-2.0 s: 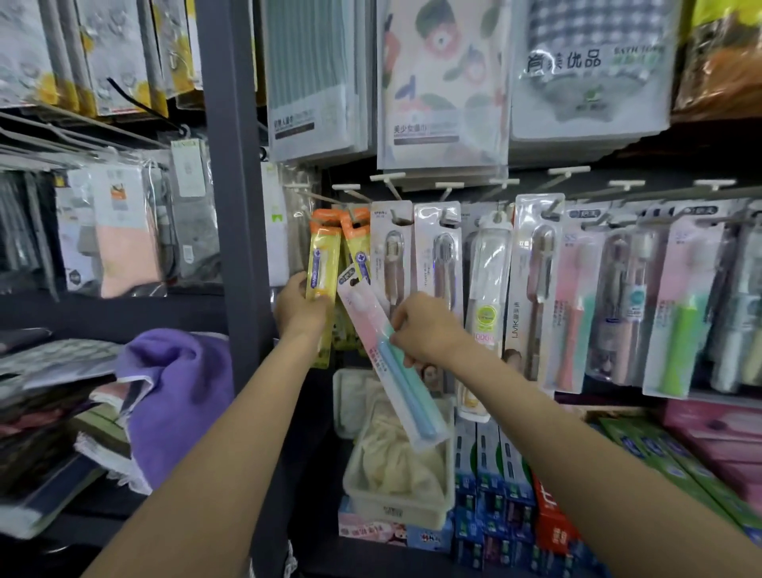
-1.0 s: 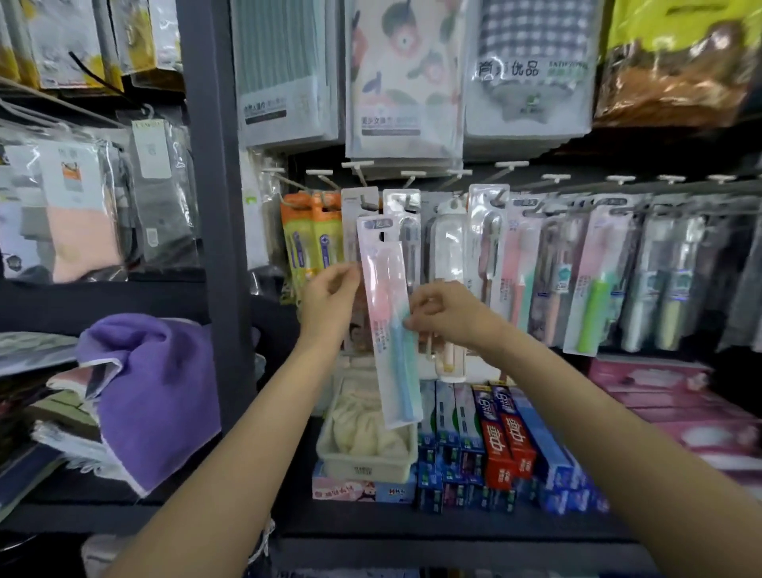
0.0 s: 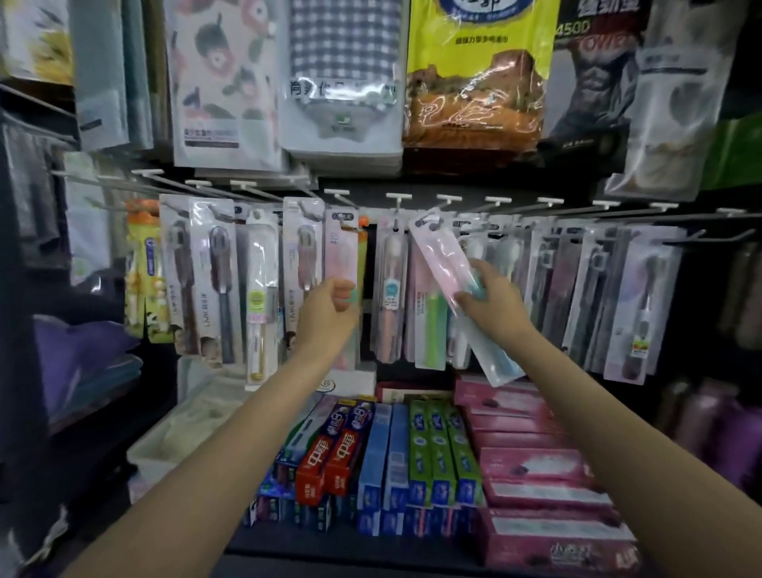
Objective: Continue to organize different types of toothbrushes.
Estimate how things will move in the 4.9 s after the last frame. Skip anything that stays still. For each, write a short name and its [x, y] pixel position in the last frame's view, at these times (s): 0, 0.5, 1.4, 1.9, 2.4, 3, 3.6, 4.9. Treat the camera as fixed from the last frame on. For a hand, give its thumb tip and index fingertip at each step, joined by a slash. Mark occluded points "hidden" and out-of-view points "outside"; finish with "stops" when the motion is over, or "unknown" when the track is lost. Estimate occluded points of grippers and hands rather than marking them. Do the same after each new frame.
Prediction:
pink pack with blue toothbrush: [466, 298] [425, 272] [423, 289] stops
yellow pack with blue kids' toothbrush: hidden hidden hidden hidden [332, 285] [353, 272] [313, 308] [98, 290]
pink pack with pink toothbrush: [342, 274] [342, 274] [334, 296] [327, 287] [323, 281] [320, 280] [346, 294] [346, 294]
left hand: [352, 299]/[352, 282] [290, 310]/[293, 282] [253, 310]/[231, 273] [303, 305]/[329, 285] [312, 307]/[339, 290] [307, 313]/[340, 292] [271, 332]/[288, 296] [178, 299]/[191, 298]
right hand: [455, 290]/[464, 254] [370, 300]/[377, 273] [315, 321]/[326, 308] [350, 328]/[348, 304] [343, 327]/[343, 311] [381, 298]/[378, 267] [361, 334]/[367, 319] [212, 325]/[204, 292]

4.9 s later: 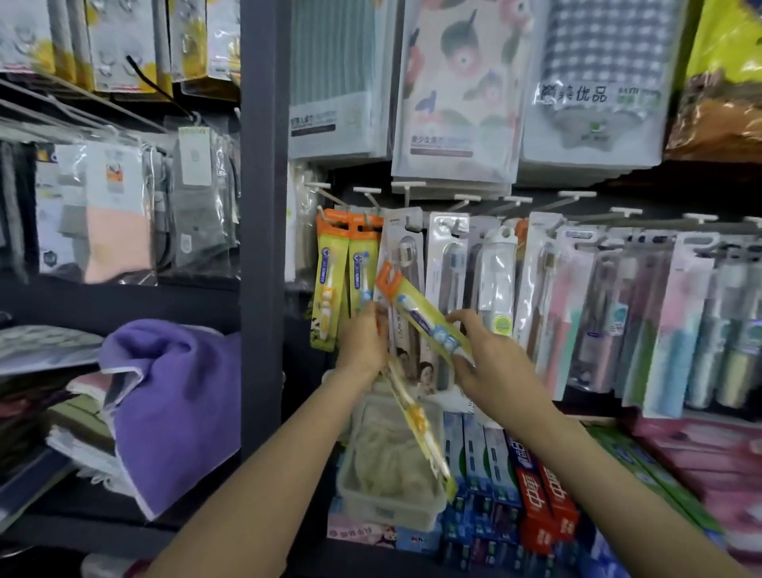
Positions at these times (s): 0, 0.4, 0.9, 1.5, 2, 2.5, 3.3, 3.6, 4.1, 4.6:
yellow pack with blue kids' toothbrush: [433, 324] [420, 328] [392, 288] [384, 288] [375, 288] [375, 288] [375, 288] [375, 288] hidden hidden
yellow pack with orange kids' toothbrush: [417, 423] [375, 415] [351, 398] [380, 378] [339, 331] [324, 346] [335, 336] [354, 320] [352, 309] [350, 300]
white pack with brown toothbrush: [404, 280] [404, 280] [404, 280] [404, 280] [404, 280] [394, 299] [473, 317] [476, 326] [495, 321] [479, 325]
left hand: [378, 318]/[389, 317] [364, 303]/[363, 305] [349, 284]/[347, 283] [360, 245]/[360, 245] [357, 256]/[360, 257] [331, 259]/[339, 257] [334, 253]/[344, 244] [344, 245]/[348, 231] [360, 230]/[358, 208] [347, 258]/[346, 227]
right hand: [456, 353]/[443, 316] [425, 342]/[423, 309] [390, 308]/[396, 286] [365, 321]/[360, 328] [408, 299]/[417, 302] [388, 295]/[408, 277] [460, 293]/[434, 265] [462, 309]/[438, 276] [484, 306]/[460, 271] [465, 301]/[451, 267]

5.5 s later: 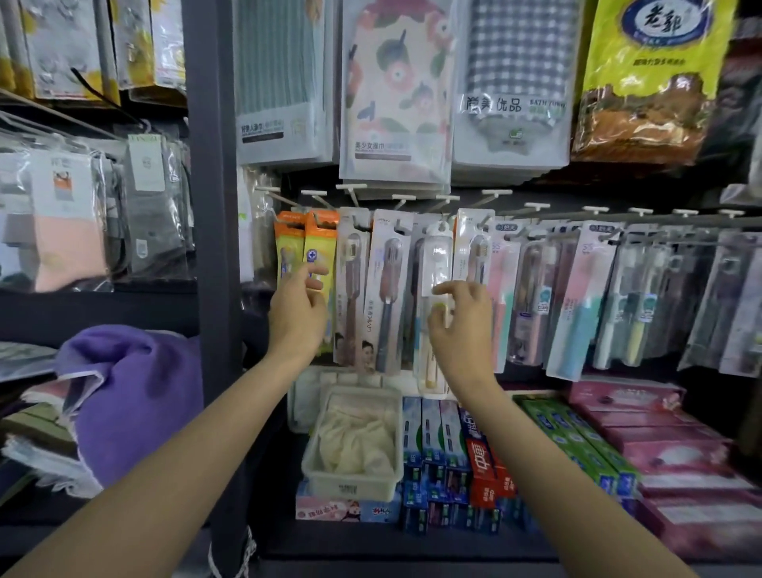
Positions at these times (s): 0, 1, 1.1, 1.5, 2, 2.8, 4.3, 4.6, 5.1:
clear toothbrush case with green sticker: [433, 304] [498, 309] [489, 312] [457, 310] [450, 305] [444, 296] [443, 311] stops
white pack with brown toothbrush: [474, 262] [474, 262] [474, 262] [474, 262] [471, 290] [511, 297] [493, 290] stops
white pack with gray-green toothbrush: hidden hidden hidden hidden hidden hidden [665, 289] [675, 298] [715, 300]
left hand: [311, 290]/[327, 268] [472, 317]/[462, 292] [470, 317]/[452, 288] [446, 320]/[421, 279] [437, 316]/[417, 273] [433, 314]/[424, 281] [634, 346]/[643, 319] [640, 337]/[648, 314] [650, 343]/[643, 332]
right hand: [435, 302]/[434, 285] [475, 355]/[475, 327] [463, 362]/[465, 331] [536, 318]/[540, 309] [465, 313]/[484, 296] [527, 313]/[522, 292] [643, 325]/[653, 310] [641, 331]/[638, 331] [662, 361]/[645, 348]

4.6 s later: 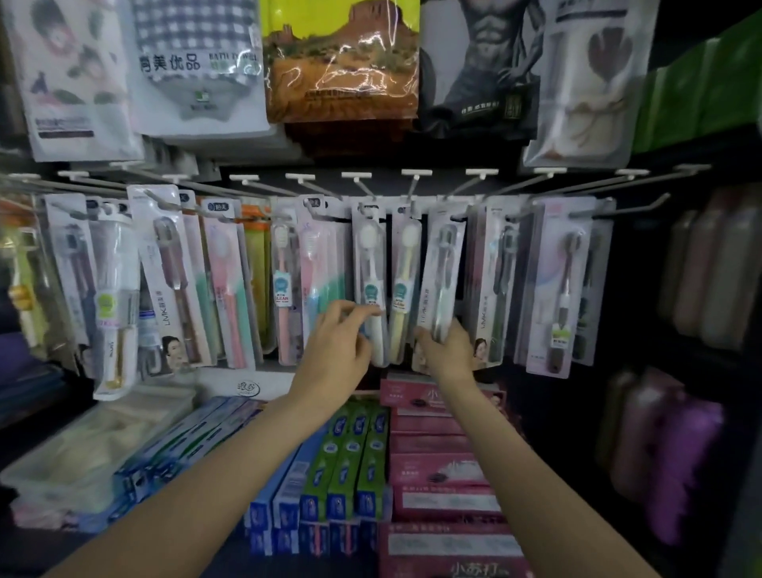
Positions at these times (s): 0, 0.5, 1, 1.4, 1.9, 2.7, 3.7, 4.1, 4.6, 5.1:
pink pack with blue toothbrush: [320, 268] [320, 268] [320, 268] [320, 268] [320, 268] [320, 268] [320, 268] [293, 273] [275, 276] [284, 285]
white pack with gray-green toothbrush: [441, 284] [434, 285] [423, 283] [418, 280] [416, 281] [412, 277] [442, 283] stops
white pack with gray toothbrush: [497, 284] [497, 284] [497, 282] [466, 280] [501, 288] [492, 279] stops
pink pack with green toothbrush: hidden hidden hidden hidden hidden hidden hidden [328, 296] [297, 299] [303, 303]
left hand: [363, 332]/[381, 304] [395, 338]/[394, 326] [388, 332]/[382, 326] [371, 327]/[372, 319] [369, 323]/[367, 314] [365, 319]/[366, 313] [338, 319]/[291, 287] [297, 308]/[284, 296] [271, 316]/[263, 291] [285, 324]/[282, 317]
right hand: [416, 324]/[430, 324] [393, 361]/[393, 345] [471, 342]/[488, 328] [408, 334]/[421, 315] [487, 367]/[495, 353] [427, 317]/[434, 312] [354, 313]/[366, 283] [346, 317]/[346, 293] [287, 340]/[292, 331] [297, 352]/[289, 349]

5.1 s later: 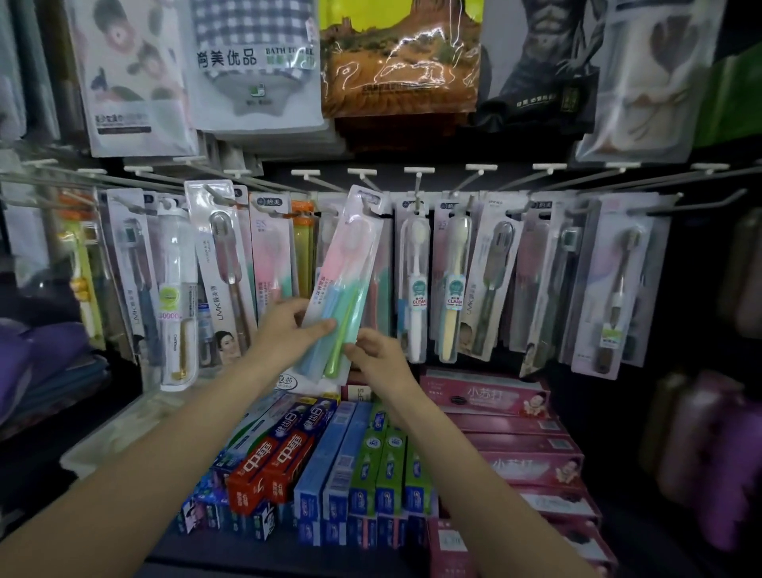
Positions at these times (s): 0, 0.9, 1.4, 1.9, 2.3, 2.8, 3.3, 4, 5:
pink pack with blue toothbrush: [337, 280] [348, 281] [347, 279] [360, 288] [360, 292] [381, 296] [378, 298] [351, 293] [319, 275]
white pack with gray-green toothbrush: [491, 277] [486, 276] [483, 277] [533, 282] [561, 322] [639, 276] [628, 297] [547, 268] [547, 268]
pink pack with green toothbrush: [355, 298] [380, 293] [380, 293] [380, 293] [380, 293] hidden hidden hidden [371, 286]
left hand: [338, 318]/[332, 311] [352, 318]/[318, 292] [343, 318]/[327, 305] [363, 321]/[341, 311] [362, 322]/[338, 307] [386, 322]/[350, 300] [387, 323]/[357, 304] [335, 325]/[338, 323] [295, 308]/[296, 306]
right hand: [348, 347]/[338, 344] [463, 310]/[494, 294] [462, 320]/[477, 310] [541, 312]/[546, 269] [575, 340]/[555, 305] [651, 325]/[640, 276] [616, 340]/[633, 314] [385, 320]/[383, 293] [372, 312]/[388, 278]

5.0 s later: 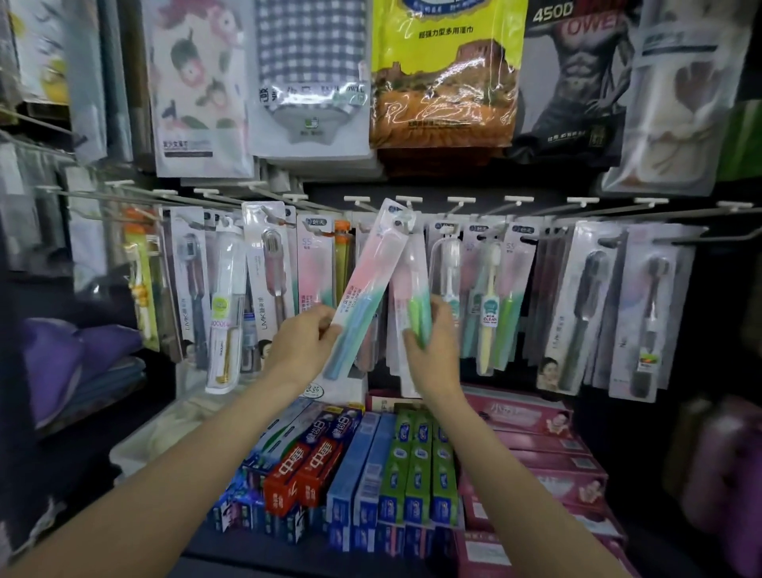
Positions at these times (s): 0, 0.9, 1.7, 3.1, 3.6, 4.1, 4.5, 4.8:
pink pack with blue toothbrush: [366, 292] [400, 303] [371, 289] [381, 296] [376, 284] stops
pink pack with green toothbrush: [413, 304] [552, 303] [525, 301] stops
pink pack with pink toothbrush: [316, 268] [316, 268] [316, 268] [316, 268] [316, 268] [316, 288] [321, 297] [342, 297]
left hand: [337, 321]/[337, 318] [383, 338]/[380, 351] [342, 323]/[340, 329] [364, 335]/[361, 330] [331, 349]/[332, 330] [242, 326]/[218, 286] [219, 329]/[215, 290] [220, 331]/[216, 289]
right hand: [408, 327]/[423, 295] [549, 307]/[569, 300] [394, 326]/[412, 307] [470, 333]/[480, 334] [455, 308]/[469, 287] [304, 319]/[338, 304] [320, 316]/[337, 284] [342, 308]/[347, 279]

